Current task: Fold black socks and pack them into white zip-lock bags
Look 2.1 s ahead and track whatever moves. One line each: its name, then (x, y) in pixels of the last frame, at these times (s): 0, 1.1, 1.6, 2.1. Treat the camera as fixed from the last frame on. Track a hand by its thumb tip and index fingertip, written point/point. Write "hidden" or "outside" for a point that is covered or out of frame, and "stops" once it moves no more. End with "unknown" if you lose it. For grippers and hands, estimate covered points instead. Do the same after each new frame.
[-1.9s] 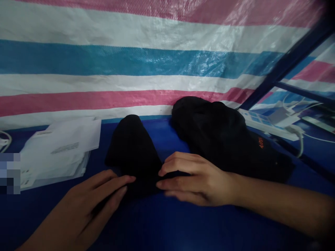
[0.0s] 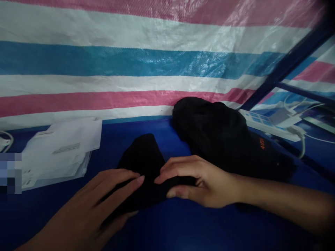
black sock: (144, 174) (146, 183) (146, 186) (143, 199)
left hand: (123, 204)/(139, 182) (124, 205)/(139, 176) (127, 206)/(139, 178) (122, 213)/(137, 182)
right hand: (170, 202)/(155, 186) (170, 207)/(154, 175) (172, 196)/(155, 183) (178, 232)/(156, 201)

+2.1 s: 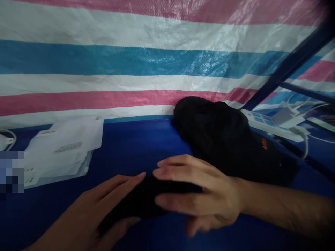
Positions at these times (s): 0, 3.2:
black sock: (144, 198) (151, 191)
white zip-lock bag: (73, 139) (117, 145)
left hand: (124, 212)/(139, 181) (114, 168)/(112, 155)
right hand: (180, 231)/(158, 201) (175, 200)/(161, 204)

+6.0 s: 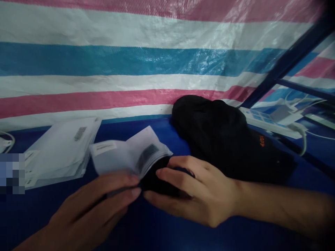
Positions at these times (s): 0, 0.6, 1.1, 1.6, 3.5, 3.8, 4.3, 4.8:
black sock: (160, 180) (154, 190) (152, 189) (161, 188) (160, 194) (161, 199) (169, 194) (167, 179)
white zip-lock bag: hidden (150, 151) (151, 158) (145, 160) (159, 159) (158, 162) (158, 166) (156, 165)
right hand: (162, 197)/(148, 196) (163, 223)/(151, 224) (160, 214)/(144, 211) (157, 206)/(144, 203) (160, 197)/(158, 183) (160, 206)/(158, 185) (162, 193)/(161, 177) (164, 188)/(166, 173)

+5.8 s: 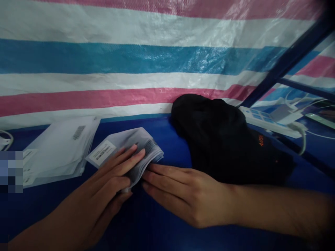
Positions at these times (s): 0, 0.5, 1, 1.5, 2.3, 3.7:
black sock: (144, 164) (140, 166) (132, 149) (128, 150) (129, 140) hidden
white zip-lock bag: (128, 152) (138, 169) (133, 143) (130, 144) (128, 142) (129, 169)
right hand: (162, 199)/(144, 187) (157, 192)/(139, 180) (150, 154)/(128, 145) (141, 166)/(132, 158) (152, 153)/(149, 154) (132, 171)/(136, 177)

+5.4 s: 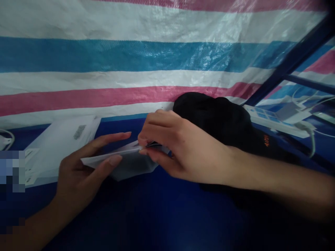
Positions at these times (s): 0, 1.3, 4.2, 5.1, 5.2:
white zip-lock bag: (131, 160) (129, 140) (252, 114) stops
white zip-lock bag: (60, 144) (60, 144) hidden (135, 135) (134, 135)
left hand: (117, 150)/(123, 141) (135, 151)/(125, 136) unknown
right hand: (150, 145)/(143, 150) (154, 121)/(153, 120) (173, 154)/(164, 136) (154, 150)/(147, 149) (155, 147)/(148, 145)

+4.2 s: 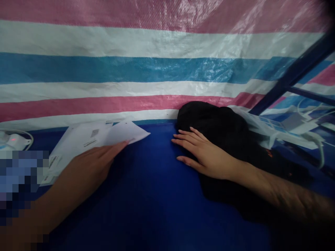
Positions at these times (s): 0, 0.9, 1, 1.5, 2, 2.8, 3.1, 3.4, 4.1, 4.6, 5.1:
white zip-lock bag: hidden (147, 141) (146, 141) (148, 142) (148, 142) (142, 142) (140, 138) (137, 136) (141, 137) (152, 134) (152, 132)
right hand: (179, 160)/(170, 143) (161, 156)/(155, 154) (163, 153)/(156, 151) (164, 152)/(158, 151) (165, 153)/(158, 153) (163, 158)/(157, 158) (162, 159)/(154, 156) (162, 160)/(152, 153) (162, 164)/(150, 154) (162, 165)/(149, 148) (163, 172)/(157, 135)

